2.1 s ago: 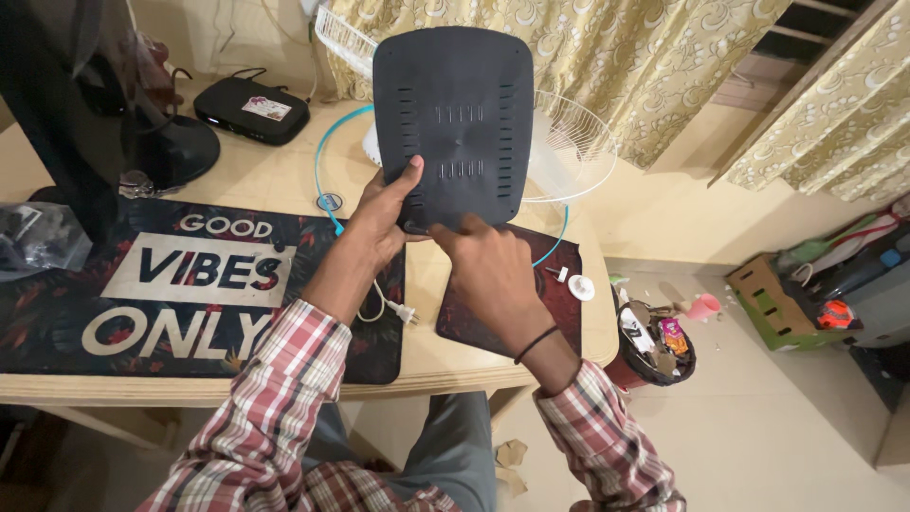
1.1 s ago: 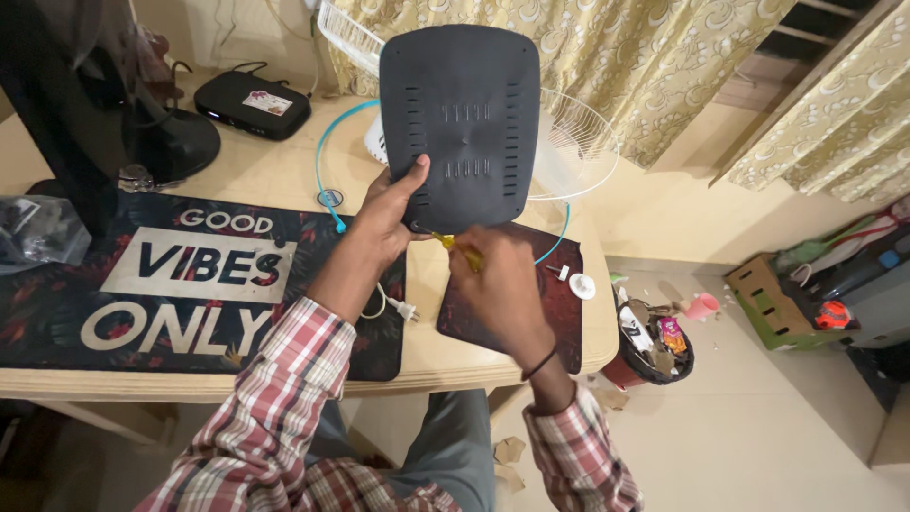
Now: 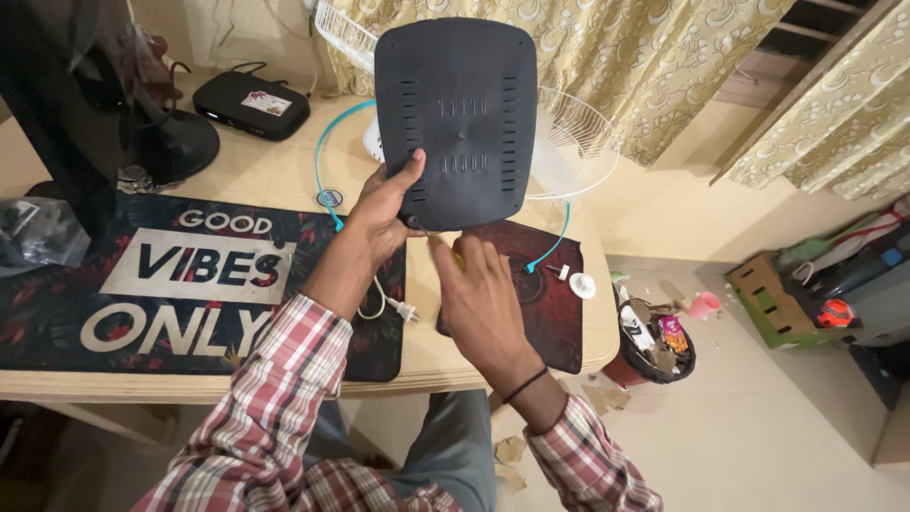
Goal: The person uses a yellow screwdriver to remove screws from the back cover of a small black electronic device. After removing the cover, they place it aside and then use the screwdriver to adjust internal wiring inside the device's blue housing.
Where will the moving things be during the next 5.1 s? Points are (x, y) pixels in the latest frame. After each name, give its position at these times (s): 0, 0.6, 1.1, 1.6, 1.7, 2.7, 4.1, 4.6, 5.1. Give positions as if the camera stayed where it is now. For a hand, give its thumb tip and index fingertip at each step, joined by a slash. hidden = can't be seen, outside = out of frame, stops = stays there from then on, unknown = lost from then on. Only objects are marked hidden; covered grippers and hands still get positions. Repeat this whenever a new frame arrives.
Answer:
yellow screwdriver: (434, 239) (452, 241) (444, 234) (437, 228) (436, 229) (433, 233) (428, 234) (431, 234) (441, 244)
right hand: (449, 281)/(437, 242) (455, 261)/(436, 226) (457, 267)/(439, 234) (443, 252)/(438, 233) (444, 256)/(436, 241) (439, 270)/(432, 252) (437, 254)/(434, 231) (453, 256)/(433, 236) (458, 261)/(440, 234)

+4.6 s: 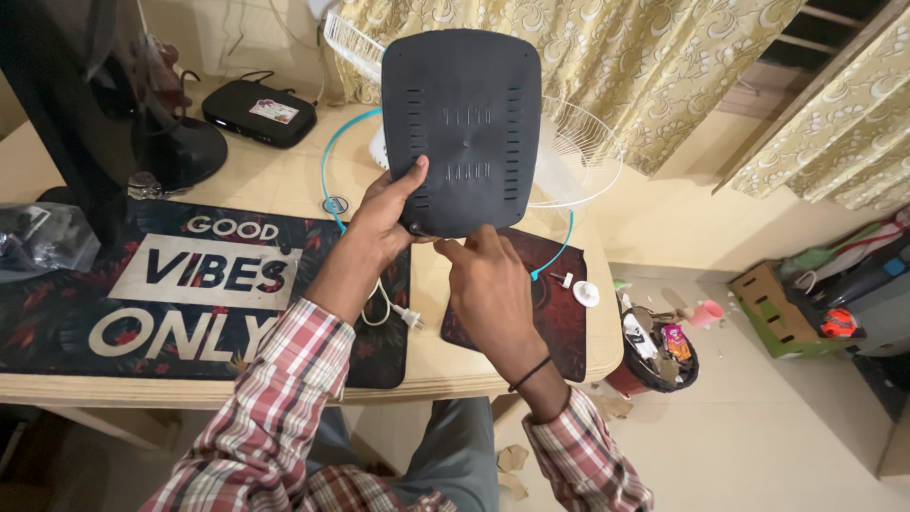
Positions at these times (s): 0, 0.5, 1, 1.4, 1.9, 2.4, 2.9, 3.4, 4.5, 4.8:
yellow screwdriver: (438, 242) (449, 252) (450, 252) (449, 255) (447, 260) (448, 258) (449, 256) (442, 249) (444, 239) (453, 242)
left hand: (422, 156)/(430, 157) (419, 157)/(427, 156) (420, 157)/(426, 153) (419, 159)/(424, 156) (420, 159)/(426, 158) (423, 158)/(429, 156) (415, 162)/(425, 156) (416, 190)/(424, 180) stops
right hand: (460, 264)/(440, 243) (465, 269)/(447, 242) (462, 267)/(445, 242) (462, 270)/(445, 244) (457, 272)/(444, 247) (463, 262)/(444, 239) (450, 280)/(432, 250) (442, 265)/(440, 236) (457, 262)/(443, 241) (462, 256)/(459, 238)

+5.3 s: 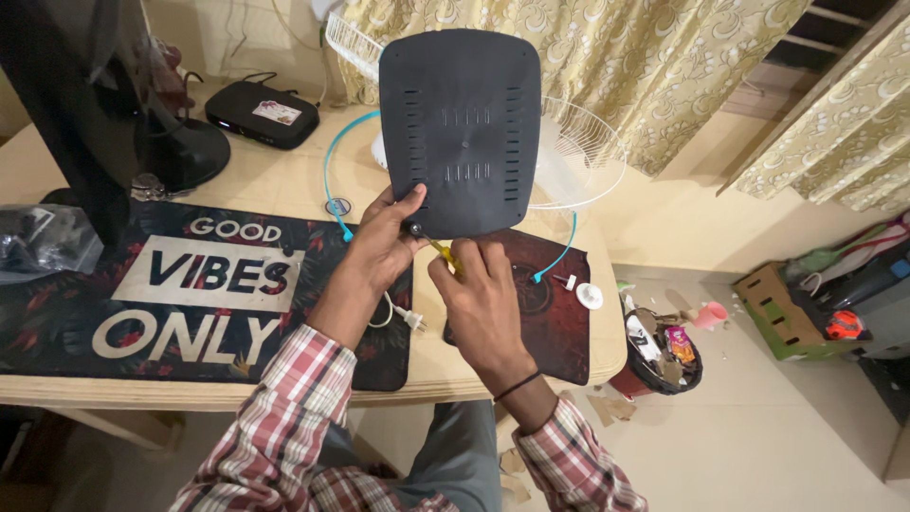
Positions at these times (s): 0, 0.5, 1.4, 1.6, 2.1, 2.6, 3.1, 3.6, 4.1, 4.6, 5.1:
black plastic base cover: (461, 134) (452, 131) (438, 133) (441, 134) (465, 141) (462, 136) (467, 132) (446, 118) (433, 102) stops
blue and white table fan: (378, 149) (349, 47) (340, 45) (341, 45) (377, 145) (375, 147) (376, 146) (371, 152) (327, 38) stops
yellow screwdriver: (445, 253) (489, 249) (529, 294) (516, 293) (516, 293) (516, 293) (516, 293) (516, 293) (531, 303) (520, 263) (430, 230)
small metal screw: (414, 229) (412, 227) (406, 233) (408, 235) hidden hidden hidden (407, 219) (407, 213) (408, 207) (408, 201)
left hand: (419, 189)/(425, 176) (415, 185)/(421, 176) (402, 185)/(415, 173) (405, 187)/(418, 174) (416, 194)/(421, 187) (415, 190)/(425, 181) (418, 187)/(423, 180) (403, 172)/(417, 165) (407, 194)/(394, 146) (404, 200)/(397, 147) (398, 194)/(395, 143)
right hand: (446, 282)/(439, 269) (496, 268)/(500, 245) (533, 304)/(536, 291) (506, 274)/(509, 270) (406, 235)/(425, 233) (416, 245)/(418, 223) (423, 239)/(416, 218) (526, 267)/(539, 260) (542, 321)/(550, 316) (534, 285)/(542, 278) (475, 244)/(478, 229)

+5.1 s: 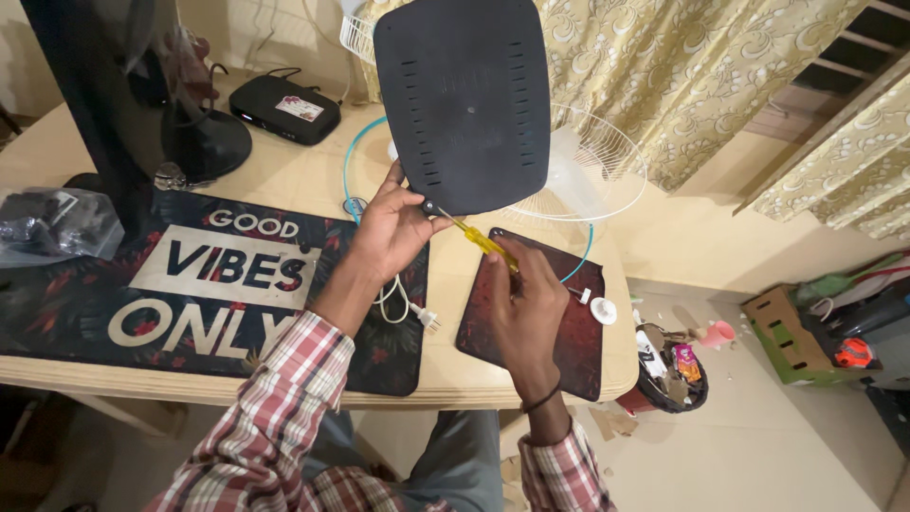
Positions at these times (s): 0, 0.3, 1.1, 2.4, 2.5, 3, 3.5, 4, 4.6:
yellow screwdriver: (479, 239) (471, 239) (473, 237) (453, 233) (455, 228) (460, 237) (460, 231) (469, 231) (485, 233)
right hand: (496, 252)/(501, 237) (490, 254)/(493, 239) (492, 251)/(497, 235) (476, 261)/(469, 231) (480, 254)/(476, 225) (473, 268)/(466, 241) (485, 262)/(479, 231) (488, 256)/(483, 228) (499, 246)/(500, 225)

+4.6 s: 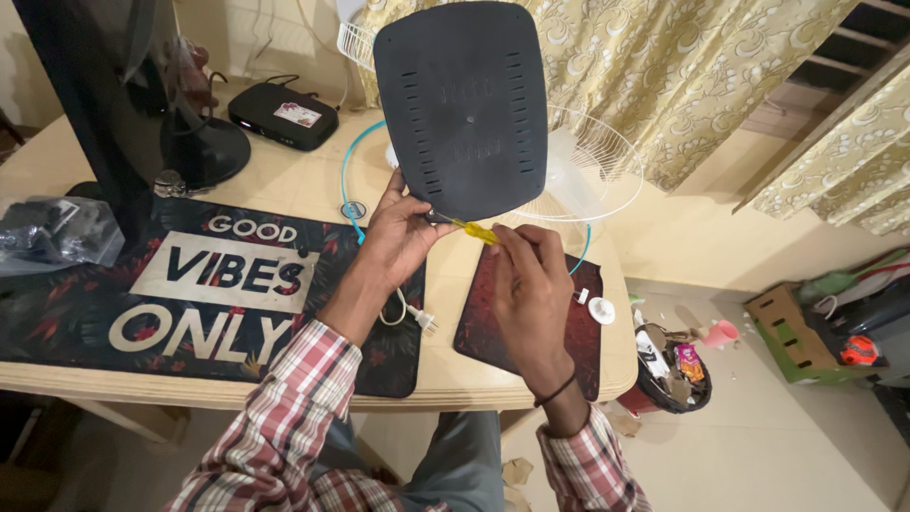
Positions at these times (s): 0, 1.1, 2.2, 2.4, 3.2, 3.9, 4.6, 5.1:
blue and white table fan: (355, 44) (357, 44) (356, 44) (356, 44) (356, 46) (372, 64) (365, 54) (367, 53)
yellow screwdriver: (479, 232) (483, 230) (473, 230) (464, 233) (539, 225) (549, 314) stops
right hand: (498, 248)/(499, 227) (513, 236)/(512, 228) (496, 273)/(480, 241) (485, 280)/(469, 253) (559, 262)/(550, 252) (561, 327)/(565, 314) (427, 229)/(444, 207) (432, 232)/(442, 217)

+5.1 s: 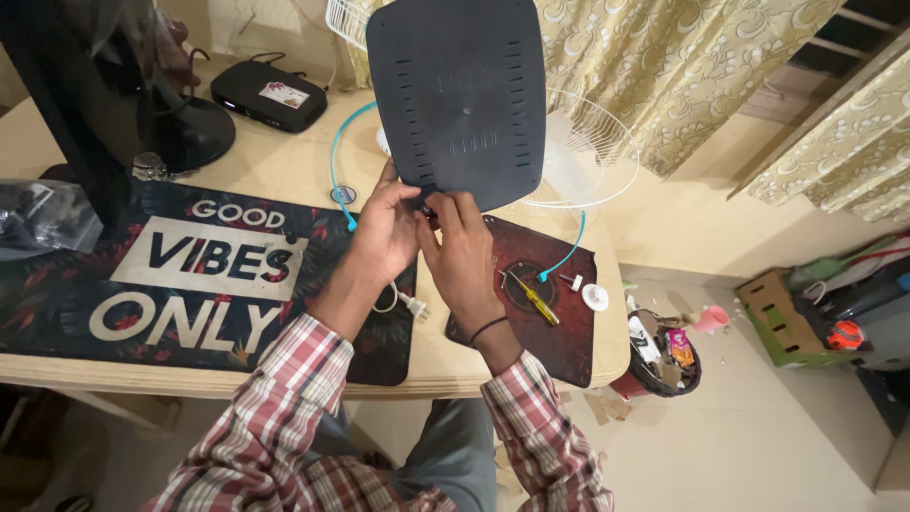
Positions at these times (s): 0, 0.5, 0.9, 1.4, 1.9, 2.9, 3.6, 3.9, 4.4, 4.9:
black plastic base cover: (459, 102) (461, 106) (461, 104) (468, 109) (498, 122) (483, 282) (480, 287) (467, 282) (438, 297) (408, 271)
blue and white table fan: (347, 23) (383, 139) (381, 142) (382, 138) (399, 103) (456, 180) (443, 198) (424, 206) stops
left hand: (412, 191)/(414, 145) (416, 192)/(418, 147) (415, 193)/(418, 147) (421, 194)/(419, 148) (410, 172)/(415, 151) (393, 232)/(404, 207) (396, 277)/(389, 243) (383, 268)/(359, 228) (438, 266)/(446, 222) (385, 229)/(401, 196)
right hand: (419, 218)/(429, 202) (420, 221)/(431, 204) (422, 226)/(423, 203) (432, 227)/(432, 211) (435, 226)/(439, 209) (510, 235)/(519, 229) (519, 241)/(529, 238) (506, 238)/(514, 236) (473, 234)/(485, 229) (467, 245)/(469, 233)

